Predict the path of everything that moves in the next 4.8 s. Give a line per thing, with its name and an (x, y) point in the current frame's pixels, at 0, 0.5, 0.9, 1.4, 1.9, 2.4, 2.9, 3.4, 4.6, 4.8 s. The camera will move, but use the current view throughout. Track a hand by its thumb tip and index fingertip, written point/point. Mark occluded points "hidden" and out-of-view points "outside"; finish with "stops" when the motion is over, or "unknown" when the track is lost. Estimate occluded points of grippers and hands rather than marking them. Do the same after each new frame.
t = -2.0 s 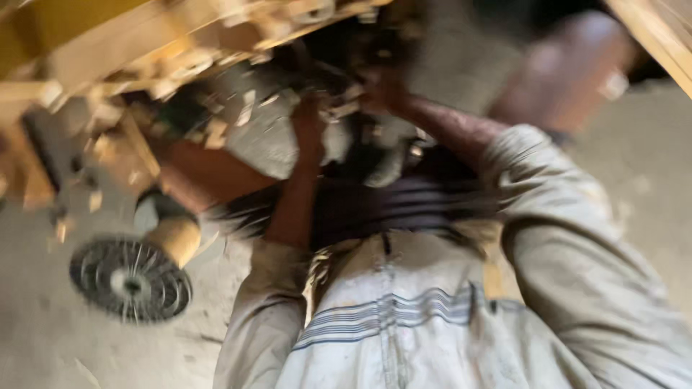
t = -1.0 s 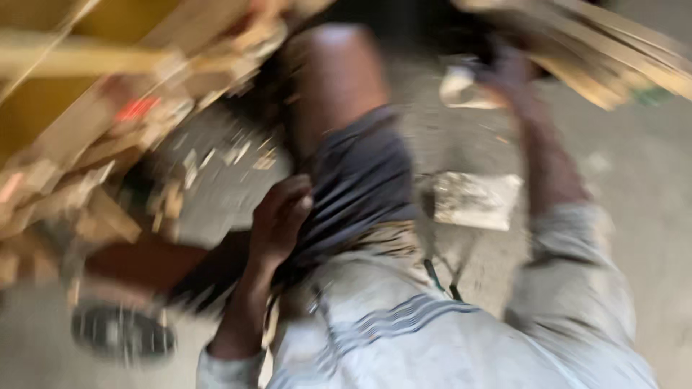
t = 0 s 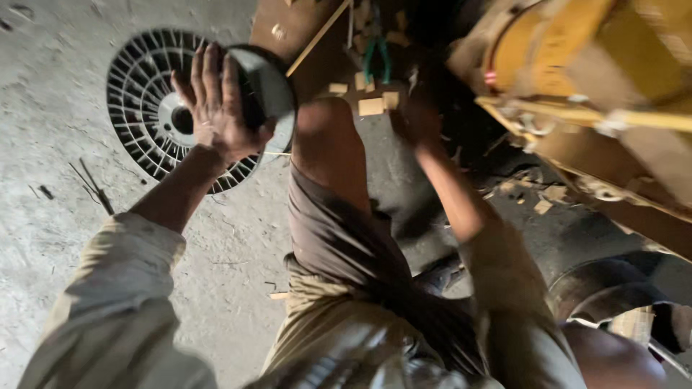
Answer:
green-handled cutters: (375, 49) (378, 80) (377, 103) (528, 311) outside outside (598, 320) (598, 320) hidden hidden
thin wooden stick and flat strip: (319, 37) (319, 37) (319, 37) (324, 25) outside (423, 90) (516, 260) (585, 315) (634, 380) (634, 380)
left hand: (270, 117)/(226, 52) (283, 151)/(250, 88) (276, 141)/(244, 82) (357, 15)/(345, 14) (348, 7)/(338, 2) outside (522, 288)/(519, 274) (565, 337)/(557, 329) outside outside
right hand: (381, 103)/(409, 66) (385, 87)/(405, 63) (379, 121)/(390, 104) (518, 331)/(533, 310) outside (592, 382)/(627, 380) (622, 340)/(651, 355) (544, 348)/(549, 337) outside outside

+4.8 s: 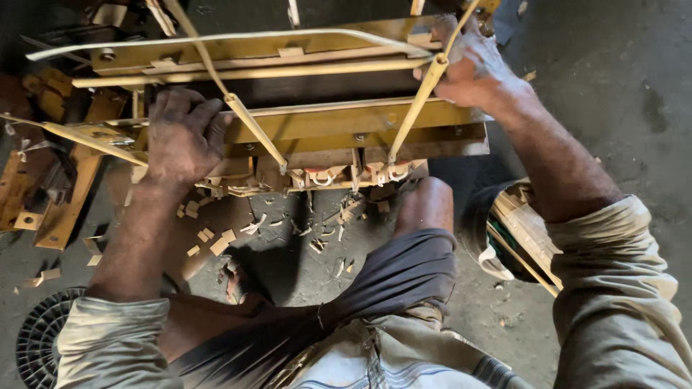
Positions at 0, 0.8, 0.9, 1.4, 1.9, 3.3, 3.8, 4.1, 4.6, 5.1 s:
long yellow sleeve tubes: (249, 73) (214, 70) (222, 71) (198, 88) hidden (536, 302) (551, 324) (555, 320) stops
white sleeved wire: (232, 36) (252, 53) (243, 53) (228, 52) hidden (513, 270) (468, 279) (545, 313) (512, 251) (493, 214)
left hand: (227, 118)/(215, 103) (239, 121)/(224, 98) (232, 119)/(222, 101) (303, 73)/(293, 59) (227, 134)/(171, 123) (502, 250)/(501, 271) (459, 280)/(462, 298) (464, 375)/(442, 385) (414, 239)/(419, 251) (328, 275)/(328, 279)
right hand: (419, 75)/(437, 26) (449, 87)/(449, 73) (441, 86)/(436, 69) (436, 91)/(426, 73) unknown

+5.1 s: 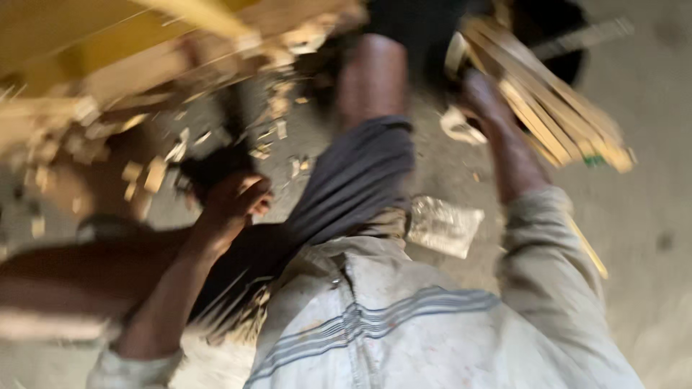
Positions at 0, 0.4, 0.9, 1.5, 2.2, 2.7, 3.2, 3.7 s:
white sleeved wire: (456, 49) (470, 59) (404, 109) (259, 217) hidden hidden hidden hidden
folded cardboard scrap: outside outside outside outside outside outside (1, 241) hidden
left hand: (263, 188)/(268, 189) (244, 229)/(236, 223) (259, 231)/(263, 223) (214, 268)/(209, 264) (41, 334)/(40, 327) outside outside (1, 349)/(3, 348)
right hand: (462, 95)/(461, 76) (502, 75)/(498, 56) (356, 170)/(345, 154) (296, 320)/(282, 304) outside (78, 221)/(50, 199) (94, 211)/(84, 197) (66, 239)/(54, 219)

